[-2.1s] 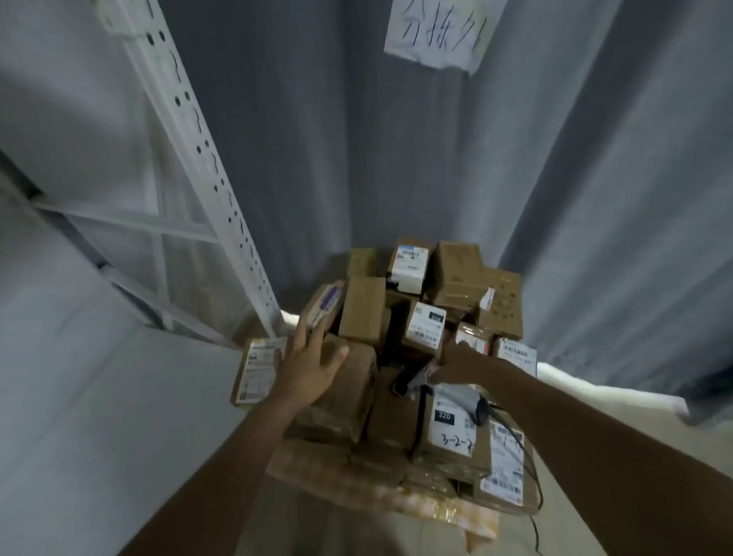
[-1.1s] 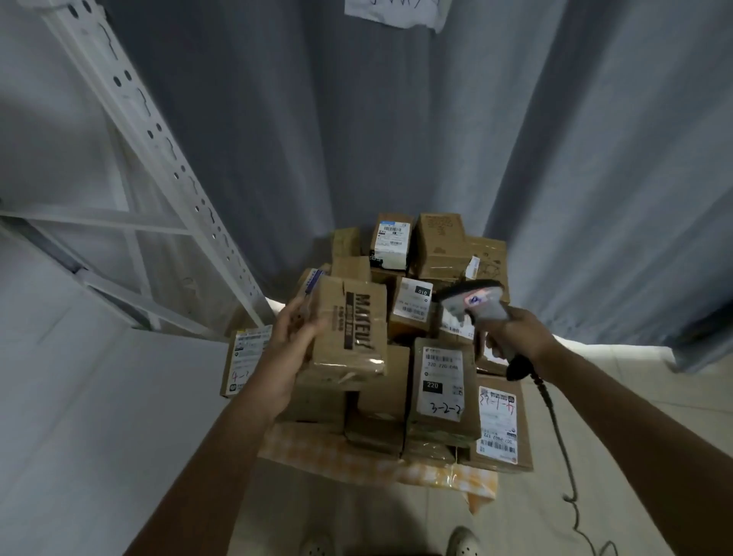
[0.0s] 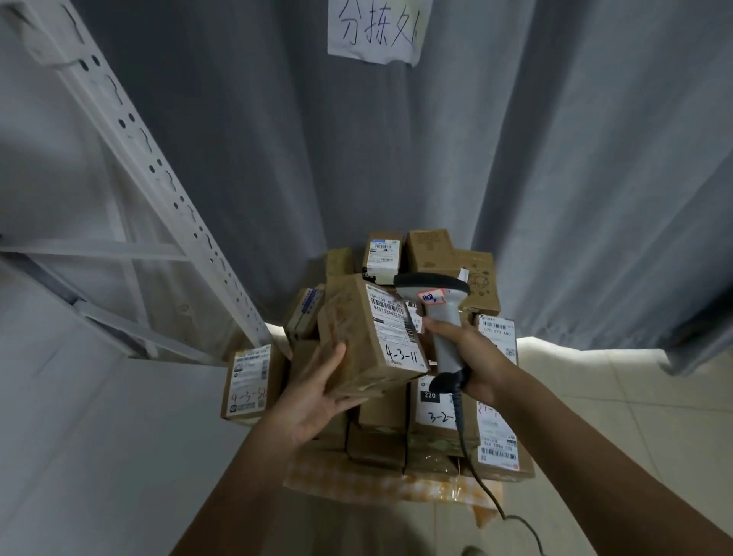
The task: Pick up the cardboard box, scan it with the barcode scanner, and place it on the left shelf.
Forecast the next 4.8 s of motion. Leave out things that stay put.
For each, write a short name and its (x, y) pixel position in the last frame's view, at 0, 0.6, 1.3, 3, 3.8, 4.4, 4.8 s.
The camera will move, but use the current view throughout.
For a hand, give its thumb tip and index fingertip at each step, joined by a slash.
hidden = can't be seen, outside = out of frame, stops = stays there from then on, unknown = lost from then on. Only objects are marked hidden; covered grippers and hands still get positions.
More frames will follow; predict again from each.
corded barcode scanner: (436, 300) (420, 287) (413, 293) (213, 405) (244, 471) (266, 467) (242, 463)
cardboard box marked 4-3-11: (370, 335) (352, 337) (344, 333) (124, 466) (176, 476) (166, 451) (131, 406)
left hand: (346, 348)/(343, 335) (358, 355)/(330, 329) (355, 347)/(333, 326) (127, 472)/(136, 467) (193, 478)/(164, 468) (179, 445)/(170, 428) (153, 414)/(130, 390)
right hand: (421, 322)/(420, 322) (409, 311)/(412, 310) (398, 303)/(406, 320) (207, 424)/(221, 437) (248, 486)/(256, 475) (271, 482)/(275, 477) (243, 476)/(247, 469)

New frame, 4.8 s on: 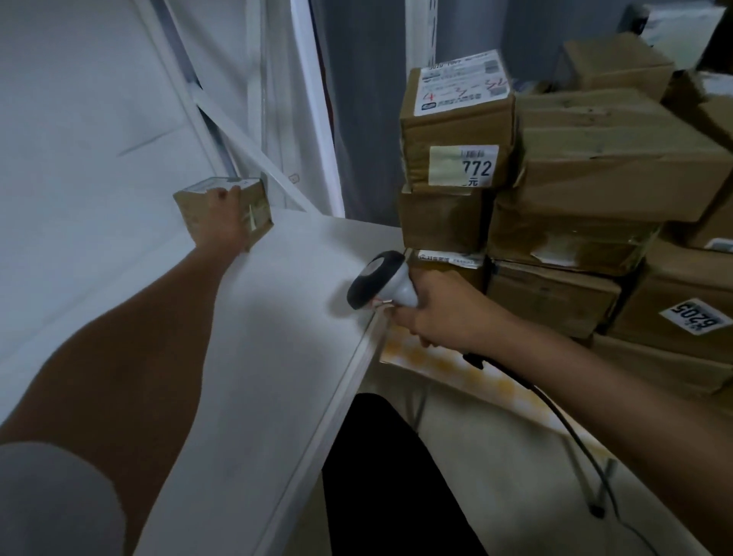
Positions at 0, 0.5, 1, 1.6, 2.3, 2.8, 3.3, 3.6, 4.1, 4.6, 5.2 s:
corded barcode scanner: (384, 283) (384, 271) (487, 253) (541, 271) (411, 285) (390, 272) (382, 269) (402, 251) (411, 255) stops
cardboard box marked 4-3-11: (225, 212) (216, 201) (240, 206) stops
small cardboard box with 772 sticker: (458, 124) (458, 124) (458, 124) (446, 121) (293, 310) (300, 314) (309, 302) (297, 279) (300, 285) (303, 291) (290, 300)
left hand: (247, 239)/(227, 198) (279, 223)/(259, 176) (421, 61)/(373, 49) (500, 101)/(421, 30) (314, 347)/(261, 301) (294, 309)/(300, 314) (313, 329)/(275, 294) (314, 315)/(261, 281) (276, 278)/(277, 268) (279, 277)/(282, 272) (265, 290)/(267, 291)
right hand: (385, 304)/(388, 301) (383, 292)/(387, 286) (477, 284)/(486, 286) (520, 296)/(553, 313) (396, 306)/(405, 312) (377, 285)/(380, 290) (371, 288)/(370, 287) (386, 268)/(395, 281) (400, 279)/(422, 301) (404, 281)/(416, 302) (397, 276)/(422, 301)

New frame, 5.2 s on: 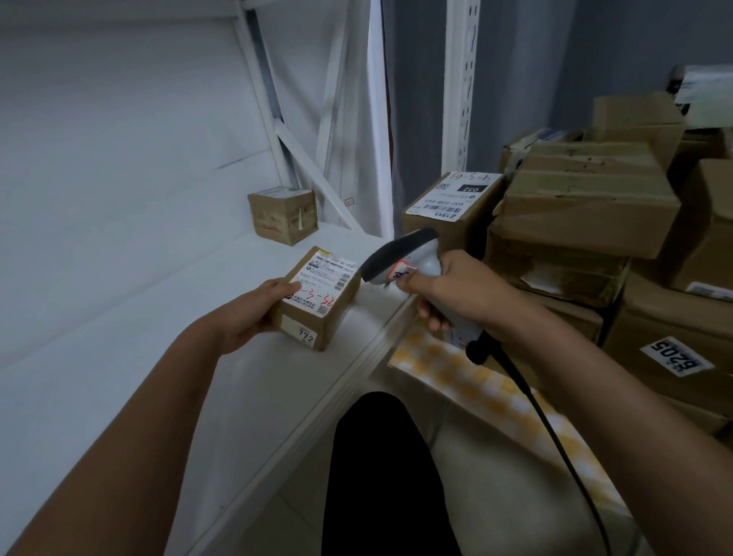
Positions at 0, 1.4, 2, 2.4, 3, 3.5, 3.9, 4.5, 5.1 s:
corded barcode scanner: (409, 261) (404, 288) (462, 302) (462, 296) (435, 289) (404, 286) (415, 280) (428, 270) (426, 268)
small cardboard box with 772 sticker: (317, 296) (253, 228) stops
cardboard box marked 4-3-63: (454, 209) (454, 209) (464, 209) (367, 230) (342, 295) (357, 312) (341, 277) (339, 272) (337, 271)
left hand: (298, 283)/(301, 286) (311, 245)/(301, 231) (484, 232)/(442, 169) (376, 252)/(332, 198) (340, 285)/(334, 290) (342, 292)/(343, 288) (323, 282)/(315, 279) (326, 284)/(331, 282) (325, 282)/(330, 280)
right hand: (396, 279)/(413, 303) (392, 301)/(410, 329) (444, 318)/(457, 342) (443, 311)/(455, 331) (417, 302)/(422, 317) (386, 296)/(385, 293) (398, 294)/(398, 295) (411, 284)/(420, 306) (410, 281)/(420, 307)

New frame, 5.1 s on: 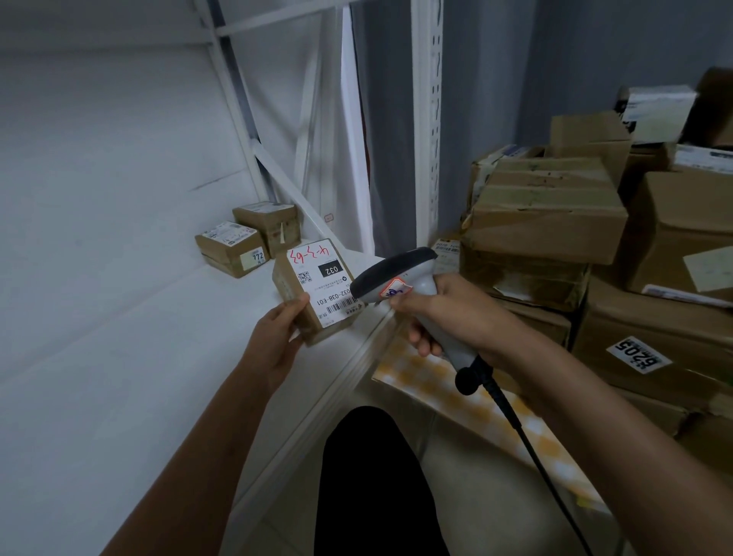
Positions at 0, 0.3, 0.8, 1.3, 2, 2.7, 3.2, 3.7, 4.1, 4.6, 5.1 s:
corded barcode scanner: (403, 282) (398, 291) (379, 298) (361, 279) (365, 288) (429, 330) (473, 352) (437, 305) (428, 285) stops
cardboard box marked 4-3-63: (317, 288) (291, 310) (265, 272) (251, 197) (249, 191) stops
small yellow-brown cardboard box: (447, 254) (447, 254) (447, 254) (447, 254) (447, 254) (437, 271) (434, 279) (347, 295) (354, 299) (354, 299) (347, 296)
left hand: (305, 299)/(311, 297) (267, 299)/(275, 307) (255, 265)/(249, 268) (260, 180)/(238, 176) (262, 200)/(246, 180) (437, 269)/(434, 278) (419, 272)/(418, 276) (345, 333)/(349, 325) (354, 337)/(347, 328) (352, 336)/(346, 326) (348, 325)/(348, 325)
right hand: (388, 295)/(399, 320) (384, 303)/(388, 321) (367, 312)/(375, 323) (347, 291)/(356, 296) (355, 300)/(364, 310) (420, 350)/(427, 355) (459, 369)/(477, 399) (418, 325)/(429, 353) (408, 296)/(417, 336) (409, 297)/(414, 332) (407, 301)/(410, 327)

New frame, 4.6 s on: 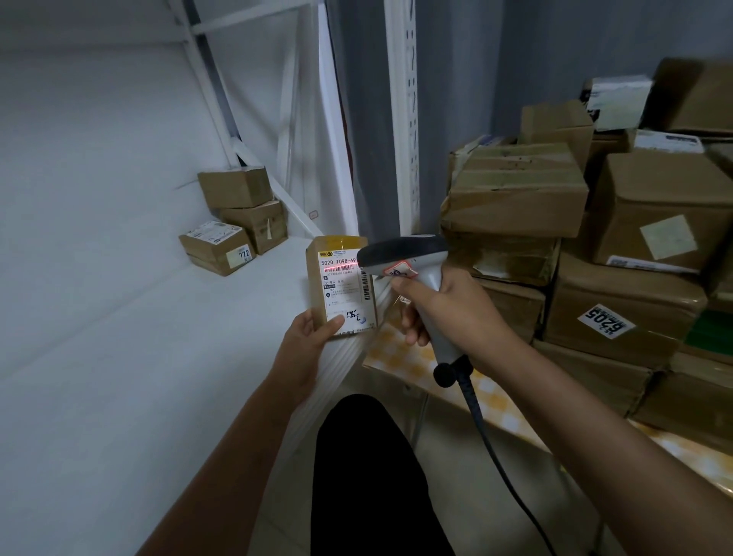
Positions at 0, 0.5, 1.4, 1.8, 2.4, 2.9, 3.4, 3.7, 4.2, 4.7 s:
corded barcode scanner: (411, 264) (408, 267) (368, 276) (362, 276) (449, 260) (706, 151) (646, 151) (583, 155) (413, 253) (410, 272)
small yellow-brown cardboard box: (341, 285) (335, 283) (206, 217) stops
flat cardboard box with 122 label: (514, 190) (514, 190) (514, 190) (514, 190) (514, 190) (507, 199) (482, 170) (379, 158) (319, 285) (329, 295)
left hand: (342, 323)/(335, 315) (337, 313)/(337, 314) (209, 229)/(197, 217) (207, 230)/(188, 223) (375, 215)/(381, 207) (485, 177)/(482, 193) (450, 150)/(451, 153) (322, 173)/(327, 170) (317, 337)/(331, 294) (343, 315)/(309, 274)
right hand: (393, 277)/(400, 309) (392, 281)/(396, 306) (355, 286)/(360, 299) (349, 290)/(358, 300) (440, 283)/(451, 299) (655, 171)/(673, 178) (605, 169)/(605, 188) (540, 177)/(553, 186) (398, 272)/(409, 275) (395, 288)/(405, 299)

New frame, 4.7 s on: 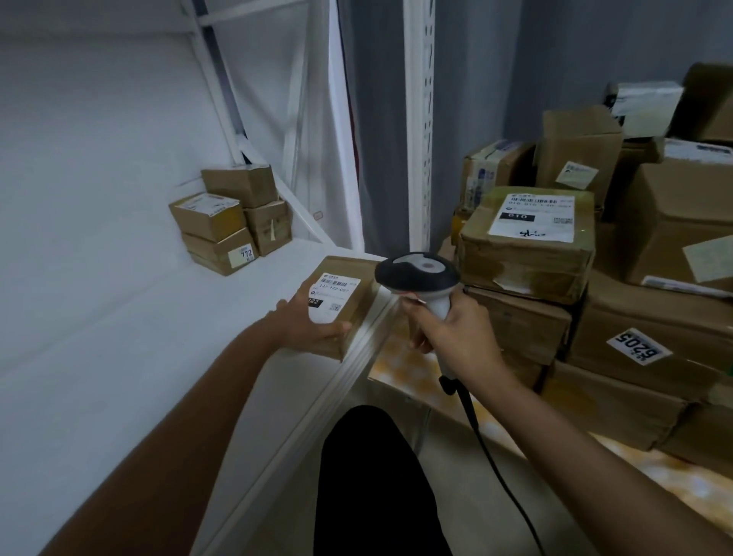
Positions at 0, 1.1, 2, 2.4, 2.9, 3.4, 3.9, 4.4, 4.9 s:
corded barcode scanner: (424, 282) (407, 286) (393, 248) (392, 248) (362, 282) (356, 302) (363, 295) (443, 276) (578, 236)
flat cardboard box with 122 label: (334, 302) (330, 286) (331, 279) (331, 278) (193, 308) (178, 289) (178, 278) (185, 285) (185, 285)
yellow-taped cardboard box with 010 label: (528, 241) (528, 241) (528, 241) (528, 241) (528, 241) (528, 241) (528, 241) (528, 241) (506, 250)
left hand: (349, 324)/(314, 279) (313, 311)/(322, 309) (325, 318)/(317, 306) (325, 319)/(317, 307) (190, 316)/(164, 325) (196, 309)/(184, 296) (202, 300)/(190, 284) (397, 264)/(404, 252) (508, 223)/(496, 241)
right hand: (407, 299)/(417, 311) (390, 298)/(391, 317) (374, 263)/(382, 292) (372, 264)/(377, 288) (345, 297)/(348, 305) (342, 316)/(346, 323) (348, 308)/(355, 314) (430, 295)/(442, 306) (555, 260)/(565, 258)

